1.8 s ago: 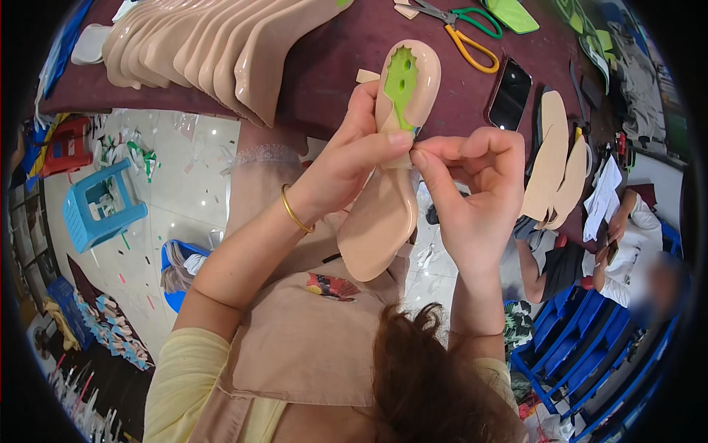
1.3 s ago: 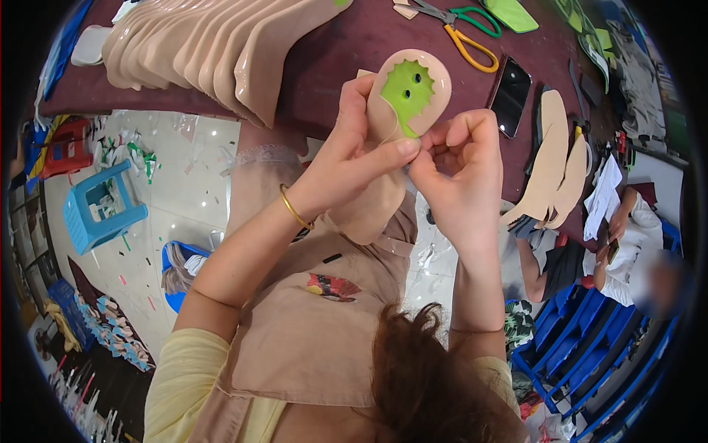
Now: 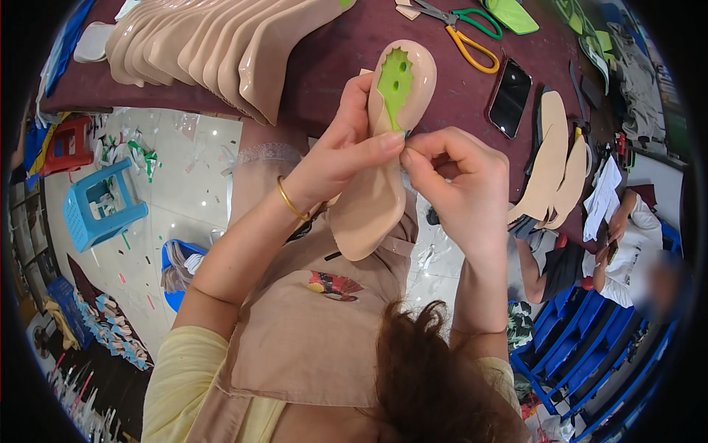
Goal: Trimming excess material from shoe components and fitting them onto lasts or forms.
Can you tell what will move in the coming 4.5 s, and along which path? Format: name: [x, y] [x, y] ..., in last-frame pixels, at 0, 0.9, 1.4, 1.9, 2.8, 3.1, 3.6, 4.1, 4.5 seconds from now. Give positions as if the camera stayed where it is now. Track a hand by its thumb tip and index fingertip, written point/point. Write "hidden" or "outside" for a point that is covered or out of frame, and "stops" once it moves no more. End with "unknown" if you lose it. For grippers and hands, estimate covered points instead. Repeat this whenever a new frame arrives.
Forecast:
beige wrapped insole with green heel: [382, 155] [383, 163] [380, 166] [391, 171] [403, 177] [404, 176] [423, 154] [426, 164] [409, 181]
left hand: [400, 140]/[394, 80] [392, 135]/[408, 84] [392, 136]/[407, 91] [385, 93]/[404, 88] [386, 117]/[436, 159] [404, 114]/[440, 162] [444, 160]/[440, 146] [454, 170]/[435, 135] [446, 162]/[440, 187]
right hand: [411, 158]/[417, 152] [416, 158]/[417, 151] [408, 156]/[409, 155] [403, 146]/[426, 127] [447, 130]/[439, 113] [478, 112]/[435, 117] [486, 121]/[430, 110] [482, 118]/[432, 106] [476, 123]/[449, 131]

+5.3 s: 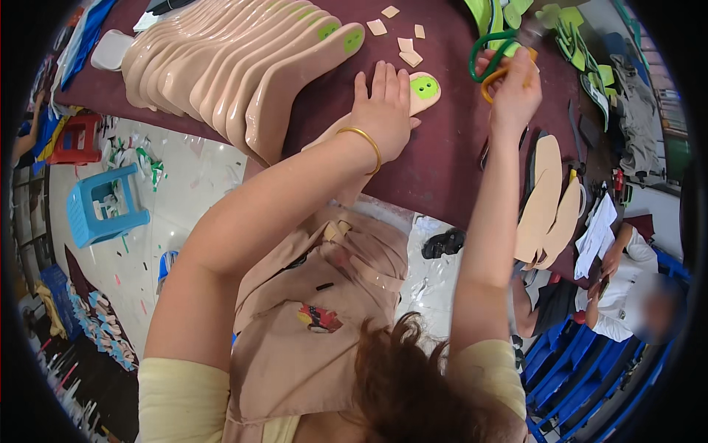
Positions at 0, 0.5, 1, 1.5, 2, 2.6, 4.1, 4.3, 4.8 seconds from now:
beige wrapped insole with green heel: [371, 116] [369, 119] [372, 125] [367, 131] [360, 120] [377, 138] [300, 91] stops
green and yellow scissors: [509, 55] [462, 52] [444, 42] [421, 82] [486, 61] [488, 80] stops
beige cover piece with tail strip: [539, 199] [539, 199] [539, 199] [539, 199] [539, 199] [539, 199] [542, 181] [551, 217] [545, 410]
left hand: [415, 119]/[402, 72] [416, 113]/[401, 67] [409, 117]/[383, 67] [346, 144]/[324, 110] [334, 148]/[305, 110] [342, 207]/[366, 174] [532, 214]/[541, 206] [530, 215]/[536, 205] [519, 240]/[531, 206]
right hand: [498, 52]/[486, 58] [458, 42]/[457, 48] [434, 50]/[436, 57] [402, 92]/[407, 98] [490, 59]/[520, 57] [409, 112]/[394, 112] [533, 194]/[534, 194] [544, 225]/[548, 224] [548, 434]/[553, 431]

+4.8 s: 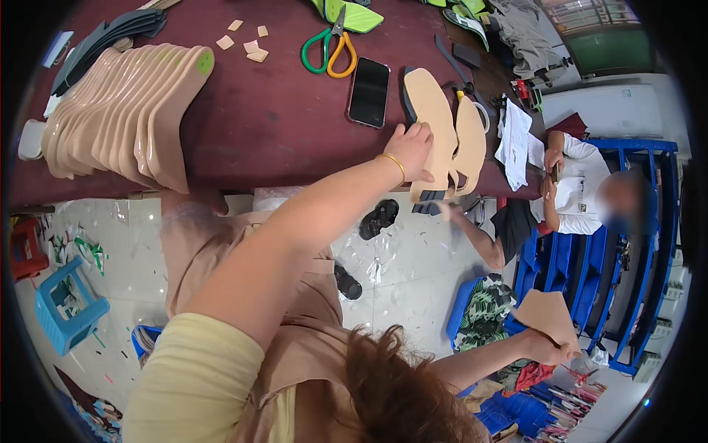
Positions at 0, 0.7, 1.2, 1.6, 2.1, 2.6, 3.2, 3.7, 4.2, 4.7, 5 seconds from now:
beige cover piece with tail strip: [548, 319] [312, 125] [261, 111] [296, 139] [316, 162] [313, 130] [346, 153] [288, 151] [261, 128] [284, 119] [268, 117]
left hand: [430, 174]/[428, 140] [280, 109]/[333, 104] [234, 98]/[295, 85] [272, 128]/[321, 118] [304, 162]/[321, 149] [295, 165]/[311, 150] [274, 177]/[274, 153] [289, 156]/[319, 142] [231, 111]/[288, 97] [252, 81]/[289, 74] [254, 90]/[271, 88]
right hand: [566, 339]/[569, 334] [317, 232]/[331, 177] [359, 179]/[381, 132] [355, 159]/[371, 108] [340, 148]/[346, 131] [344, 157]/[349, 142] [374, 170]/[380, 150] [344, 155]/[357, 124] [368, 145]/[335, 120] [320, 217]/[311, 212] [375, 192]/[378, 205]

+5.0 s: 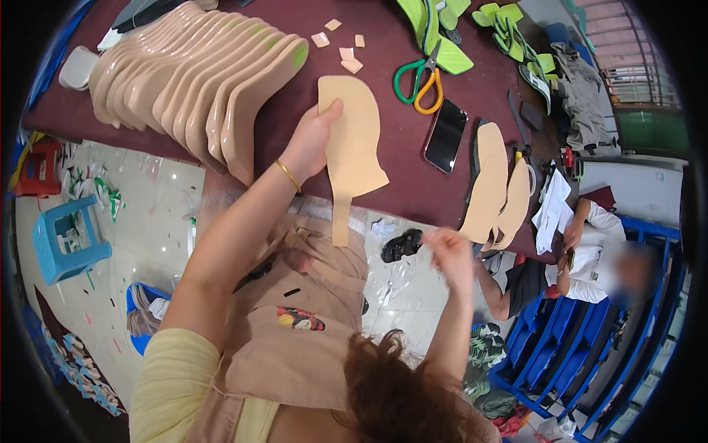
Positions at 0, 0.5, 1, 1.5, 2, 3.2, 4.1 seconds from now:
beige cover piece with tail strip: [352, 135] [350, 137] [357, 131] [359, 132] [364, 136] [359, 145] [359, 155]
green insole with white and black underside: hidden hidden hidden hidden [538, 86] [512, 108] [381, 192]
bunch of lime green insoles: [518, 47] [518, 47] [518, 43] [519, 77] [511, 58] [496, 51] [496, 51]
left hand: [339, 100]/[354, 103] [338, 118]/[336, 111] [346, 129]/[344, 118] [348, 127]/[347, 114] [352, 126]/[350, 113] [352, 125]/[347, 119] [323, 144]/[368, 136]
right hand: [425, 231]/[424, 244] [469, 57]/[468, 63] [501, 41]/[512, 36] [521, 120]/[525, 120] [517, 65]/[511, 72] [532, 116]/[518, 82] [387, 208]/[394, 190]

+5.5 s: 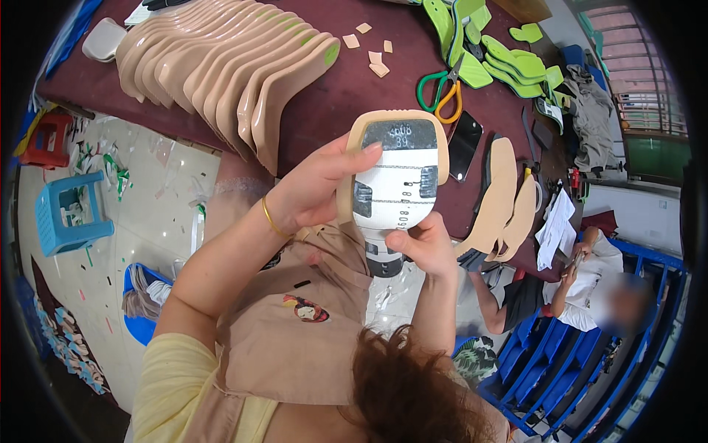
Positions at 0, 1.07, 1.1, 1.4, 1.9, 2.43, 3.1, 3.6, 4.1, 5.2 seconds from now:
beige cover piece with tail strip: [393, 150] [368, 169] [368, 169] [367, 165] [412, 153] [401, 159] [433, 133] [366, 104] [375, 120] [413, 152]
green insole with white and black underside: [393, 190] [372, 201] [371, 202] [372, 193] [420, 183] [419, 197] [413, 148] [382, 124] [381, 143] [412, 174]
left hand: [378, 145]/[404, 139] [380, 126]/[399, 135] [382, 127]/[400, 136] [392, 121]/[404, 132] [389, 192]/[385, 199] [375, 104]/[397, 132] [342, 83]/[393, 117] [411, 145]/[416, 123] [397, 152]/[408, 166] [425, 198]/[435, 195]
right hand: [389, 238]/[382, 212] [396, 217]/[384, 174] [398, 218]/[386, 173] [392, 213]/[385, 165] [455, 169]/[445, 141] [455, 205]/[434, 155] [386, 173]/[399, 158] [407, 162]/[409, 134] [439, 172]/[415, 182] [445, 180]/[423, 178]

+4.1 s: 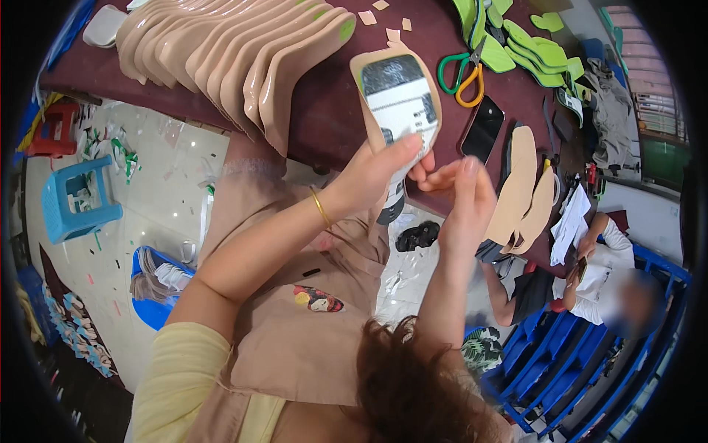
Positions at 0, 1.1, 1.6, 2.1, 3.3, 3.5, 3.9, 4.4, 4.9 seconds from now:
beige cover piece with tail strip: [395, 100] [434, 135] [390, 100] [393, 94] [403, 200] [387, 223] [369, 229] [366, 224] [368, 215]
green insole with white and black underside: [400, 124] [432, 159] [403, 119] [419, 131] [384, 204] [365, 224] [343, 230] [352, 231] [362, 231]
left hand: [418, 134]/[429, 150] [446, 185]/[456, 183] [442, 180]/[445, 181] [434, 154]/[449, 154] [383, 215]/[365, 187] [355, 226]/[340, 207] [334, 227]/[325, 210] [329, 227]/[317, 208] [344, 238]/[333, 220]
right hand: [462, 158]/[435, 167] [467, 167]/[443, 163] [436, 189]/[445, 168] [471, 195]/[467, 214] [478, 215]/[478, 222] [447, 224]/[443, 222] [428, 240]/[427, 246] [366, 235]/[380, 188] [446, 238]/[454, 234]

